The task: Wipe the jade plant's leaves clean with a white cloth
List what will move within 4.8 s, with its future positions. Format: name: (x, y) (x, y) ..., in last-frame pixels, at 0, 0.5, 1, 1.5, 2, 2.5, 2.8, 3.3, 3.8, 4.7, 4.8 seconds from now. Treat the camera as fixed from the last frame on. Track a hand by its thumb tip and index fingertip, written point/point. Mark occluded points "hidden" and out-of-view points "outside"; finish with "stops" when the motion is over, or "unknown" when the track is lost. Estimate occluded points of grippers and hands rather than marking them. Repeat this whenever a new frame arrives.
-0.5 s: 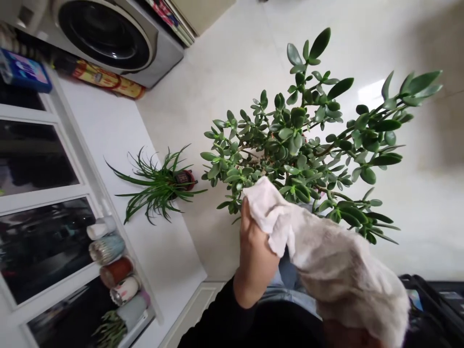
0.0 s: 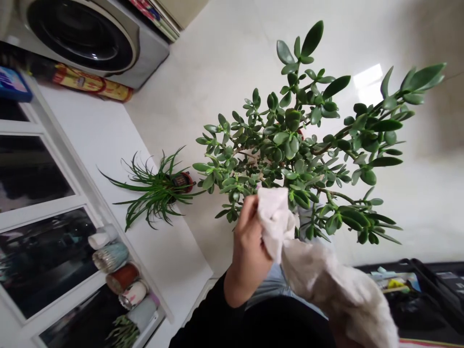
white cloth: (323, 273) (324, 268) (296, 210) (293, 201) (294, 201) (293, 201) (289, 201) (287, 199) (287, 201) (302, 229) (306, 233)
left hand: (278, 221)/(282, 207) (253, 245)/(246, 222) (263, 215)/(270, 195) (278, 201)/(287, 196) (276, 197)/(286, 199) (272, 198)/(285, 203) (274, 198)/(285, 198) (272, 197)/(284, 201) (276, 198)/(284, 200) (265, 214)/(273, 206) (263, 220)/(273, 211)

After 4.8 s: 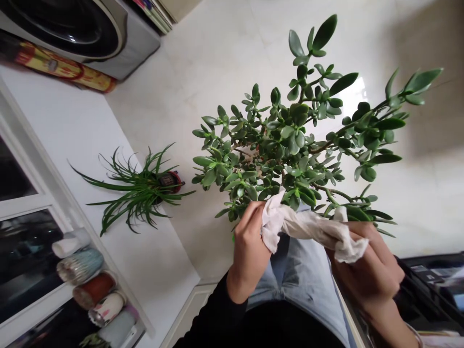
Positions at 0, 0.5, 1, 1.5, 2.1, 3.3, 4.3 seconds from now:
white cloth: (312, 226) (322, 235) (298, 217) (299, 211) (301, 210) (319, 264) (306, 249)
left hand: (266, 214)/(276, 205) (270, 232)/(280, 232) (276, 222)/(288, 203) (288, 217)/(293, 193) (289, 215)/(294, 191) (268, 242)/(269, 242) (277, 223)/(265, 196)
right hand: (332, 233)/(329, 240) (334, 238)/(345, 230) (307, 202)/(314, 206) (309, 195)/(309, 197) (314, 197)/(308, 200) (334, 268)/(341, 267) (315, 267)/(323, 285)

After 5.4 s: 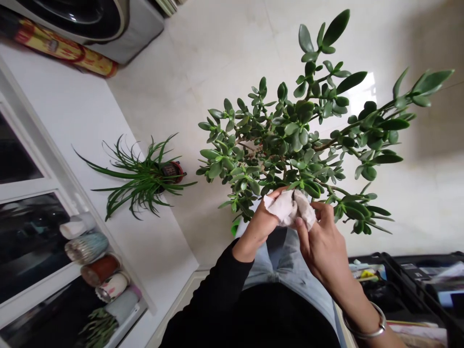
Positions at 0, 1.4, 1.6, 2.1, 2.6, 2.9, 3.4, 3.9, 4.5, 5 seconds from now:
white cloth: (291, 207) (288, 212) (299, 219) (286, 206) (284, 211) (283, 217) (327, 241) (308, 220) (305, 210) (301, 213)
left hand: (296, 193)/(296, 189) (293, 193)/(297, 191) (292, 193)/(296, 189) (294, 193)/(294, 186) (294, 199)/(299, 191) (291, 200)/(297, 192) (289, 225)/(293, 208) (305, 203)/(315, 199) (305, 200)/(307, 196) (303, 201)/(306, 196)
right hand: (297, 220)/(295, 204) (295, 231)/(293, 232) (317, 239)/(310, 233) (299, 217)/(292, 199) (299, 216)/(294, 193) (300, 234)/(290, 211) (363, 254)/(353, 241) (328, 220)/(310, 197) (318, 203)/(299, 186) (304, 200)/(292, 191)

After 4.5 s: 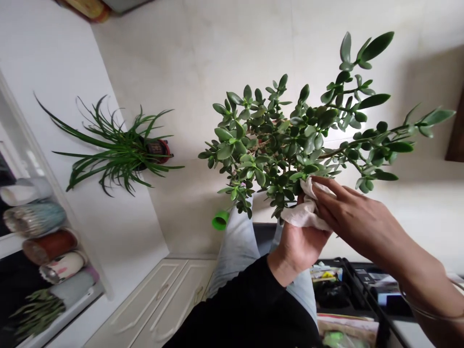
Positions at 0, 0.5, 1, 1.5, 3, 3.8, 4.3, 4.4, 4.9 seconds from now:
white cloth: (307, 209) (304, 211) (303, 211) (309, 215) (318, 221) (327, 213) (333, 228) (333, 227) (342, 225)
right hand: (321, 204)/(305, 186) (310, 199)/(297, 190) (311, 199)/(298, 191) (325, 211)/(315, 207) (313, 187)/(318, 183) (311, 188)/(321, 188) (318, 194)/(326, 194) (320, 194)/(328, 194) (354, 203)/(358, 205)

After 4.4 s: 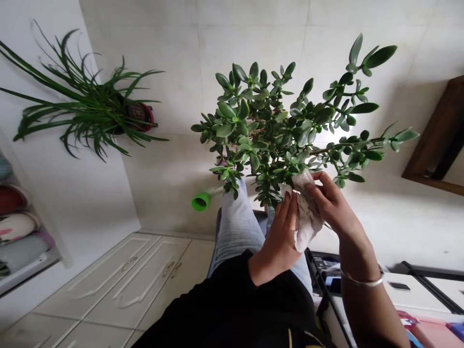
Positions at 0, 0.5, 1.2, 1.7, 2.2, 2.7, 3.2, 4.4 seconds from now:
white cloth: (306, 213) (313, 212) (305, 209) (306, 200) (306, 200) (302, 204) (305, 212) (299, 200)
left hand: (306, 229)/(296, 193) (300, 227)/(291, 192) (299, 228)/(292, 196) (306, 214)/(297, 188) (308, 208)/(304, 185) (304, 215)/(301, 192) (307, 222)/(308, 198) (311, 205)/(289, 170)
right hand: (301, 182)/(307, 185) (327, 193)/(329, 197) (314, 181)/(316, 185) (310, 176)/(311, 179) (305, 177)/(298, 177) (303, 176)/(297, 178) (306, 181)/(301, 184) (300, 181)/(289, 168)

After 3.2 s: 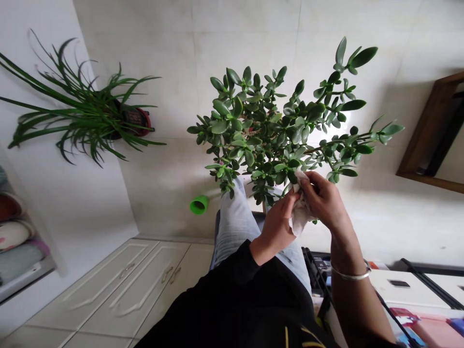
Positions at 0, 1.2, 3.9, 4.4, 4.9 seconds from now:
white cloth: (300, 208) (294, 197) (389, 227) (326, 139) (305, 144)
left hand: (302, 218)/(302, 194) (305, 201)/(283, 168) (333, 232)/(340, 230) (328, 116)/(328, 120) (299, 131)/(309, 137)
right hand: (300, 178)/(296, 181) (294, 178)/(283, 166) (392, 228)/(371, 193) (333, 136)/(322, 136) (309, 143)/(305, 141)

